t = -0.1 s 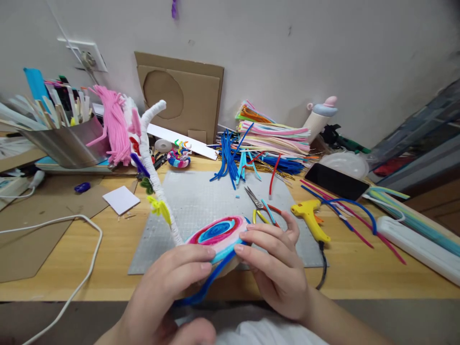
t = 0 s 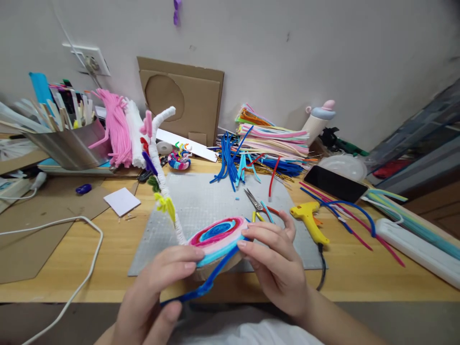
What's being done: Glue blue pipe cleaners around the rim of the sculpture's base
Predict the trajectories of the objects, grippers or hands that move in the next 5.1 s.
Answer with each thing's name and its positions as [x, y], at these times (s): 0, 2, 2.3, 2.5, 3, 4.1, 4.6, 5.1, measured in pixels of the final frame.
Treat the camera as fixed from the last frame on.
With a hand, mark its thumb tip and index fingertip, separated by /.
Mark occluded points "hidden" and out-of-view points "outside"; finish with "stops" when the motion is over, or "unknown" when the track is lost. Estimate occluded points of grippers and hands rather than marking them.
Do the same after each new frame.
pipe cleaner flower sculpture on round base: [212, 240] [199, 250] [202, 247] [204, 246] [205, 247] [200, 247] stops
yellow hot glue gun: [309, 218] [426, 223] [374, 244] [294, 276] [291, 282] [299, 273] [297, 270] [295, 269]
dark blue pipe cleaner: [208, 284] [234, 294] [234, 289] [235, 288] [235, 289] [235, 290] stops
left hand: [178, 302]/[195, 270] [175, 272]/[198, 258] [179, 269]/[201, 253] [189, 268]/[203, 250] [198, 273]/[206, 254] [188, 275]/[198, 256] [184, 278]/[194, 257] [184, 278]/[194, 257]
right hand: [254, 249]/[239, 250] [364, 231]/[365, 218] unknown

